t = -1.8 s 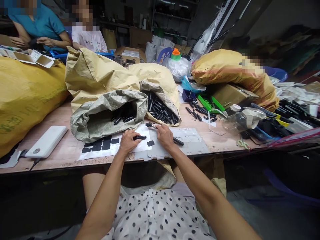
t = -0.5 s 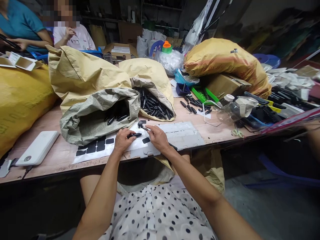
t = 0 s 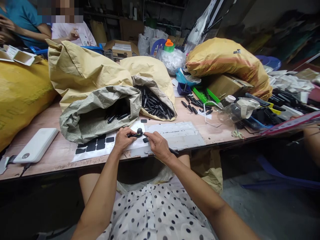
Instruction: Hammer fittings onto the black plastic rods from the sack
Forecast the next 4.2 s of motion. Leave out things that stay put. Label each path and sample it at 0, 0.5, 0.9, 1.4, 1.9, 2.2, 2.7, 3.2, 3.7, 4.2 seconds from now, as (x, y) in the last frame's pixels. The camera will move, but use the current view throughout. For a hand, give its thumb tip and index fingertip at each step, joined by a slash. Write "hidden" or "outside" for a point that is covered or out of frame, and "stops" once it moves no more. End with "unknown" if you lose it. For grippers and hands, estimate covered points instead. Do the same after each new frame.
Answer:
small hammer with black handle: (157, 142) (157, 143) (157, 142) (153, 143) (163, 134) stops
black plastic rod: (134, 135) (134, 136) (134, 135) (133, 135) (135, 134) (135, 134) (143, 163) hidden hidden hidden
left hand: (135, 137)/(136, 135) (136, 138)/(136, 136) (136, 137)/(137, 135) (136, 138)/(136, 136) (134, 137)/(137, 133) (134, 137)/(136, 134) (140, 162)/(143, 161) (147, 173)/(147, 172) (111, 118)/(111, 117) (132, 135)/(133, 132)
right hand: (149, 138)/(143, 133) (150, 138)/(142, 133) (150, 138)/(142, 133) (145, 139)/(137, 133) (156, 129)/(150, 125) stops

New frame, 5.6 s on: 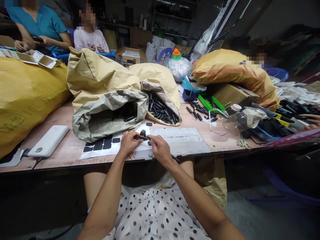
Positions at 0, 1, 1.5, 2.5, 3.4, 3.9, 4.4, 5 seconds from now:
small hammer with black handle: (159, 147) (162, 148) (163, 134) (162, 134) (162, 134) (162, 134) (159, 144) (158, 144)
black plastic rod: hidden hidden hidden hidden (123, 119) (138, 138) stops
right hand: (152, 141)/(145, 136) (155, 141)/(148, 136) (156, 130)/(151, 127) (154, 131)/(151, 128) (155, 131)/(151, 128) (155, 131)/(151, 127) (151, 139)/(145, 133) (150, 139)/(144, 133)

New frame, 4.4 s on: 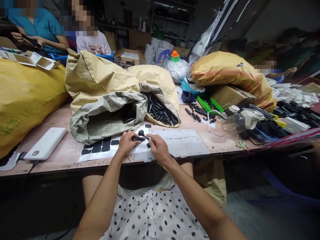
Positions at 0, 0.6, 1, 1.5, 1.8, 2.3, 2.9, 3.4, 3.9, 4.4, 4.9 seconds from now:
small hammer with black handle: (158, 146) (158, 146) (159, 146) (163, 138) (163, 136) (162, 135) (161, 136) (161, 136) (161, 136) (163, 137) (157, 148)
black plastic rod: (138, 139) (139, 139) (139, 138) (139, 140) (139, 139) (143, 166) hidden hidden hidden hidden hidden
black plastic rod: hidden hidden hidden hidden hidden hidden hidden (127, 121) (136, 137) stops
left hand: (139, 141)/(139, 139) (139, 141)/(139, 139) (139, 141)/(139, 140) (138, 142)/(140, 138) (138, 142)/(139, 139) (144, 170)/(145, 165) (149, 181)/(150, 178) (127, 121)/(127, 121) (135, 138)/(137, 136) (137, 140)/(138, 138) (136, 140)/(138, 138)
right hand: (150, 140)/(144, 135) (149, 141)/(143, 135) (150, 142)/(144, 136) (156, 133)/(151, 128) (156, 133)/(151, 129) (154, 133)/(151, 130) (153, 133)/(151, 132) (153, 133)/(151, 131) (153, 133)/(152, 131) (155, 133)/(151, 128) (148, 142)/(142, 137)

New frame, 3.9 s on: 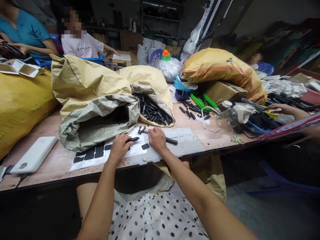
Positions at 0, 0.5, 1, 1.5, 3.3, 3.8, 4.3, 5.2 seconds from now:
small hammer with black handle: (158, 136) (159, 137) (154, 149) (156, 146) (158, 136) stops
right hand: (149, 134)/(148, 133) (151, 134)/(146, 129) (144, 144)/(137, 139) (147, 142)/(140, 137) (149, 133)/(146, 130) (150, 134)/(147, 131) (150, 134)/(147, 131) (151, 133)/(146, 129)

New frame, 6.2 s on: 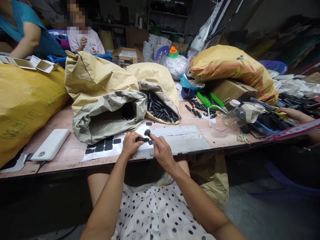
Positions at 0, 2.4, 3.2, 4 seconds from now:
small hammer with black handle: (161, 148) (165, 138) (165, 138) (159, 147)
left hand: (141, 142)/(143, 140) (121, 116)/(120, 116) (140, 139)/(140, 137) (142, 140)/(141, 140)
right hand: (154, 143)/(147, 135) (157, 133)/(154, 129) (156, 132)/(152, 127) (150, 142)/(143, 134)

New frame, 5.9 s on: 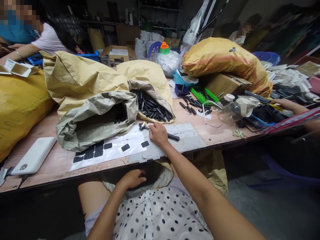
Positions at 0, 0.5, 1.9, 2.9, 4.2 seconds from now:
small hammer with black handle: (159, 133) (159, 133) (153, 145) (161, 136) (160, 134)
left hand: (147, 182)/(148, 180) (116, 117)/(116, 117) (134, 140)/(135, 139) (135, 141)/(137, 139) (144, 174)/(145, 175)
right hand: (150, 130)/(149, 129) (149, 130)/(148, 129) (143, 140)/(137, 133) (151, 133)/(145, 129) (150, 131)/(149, 131)

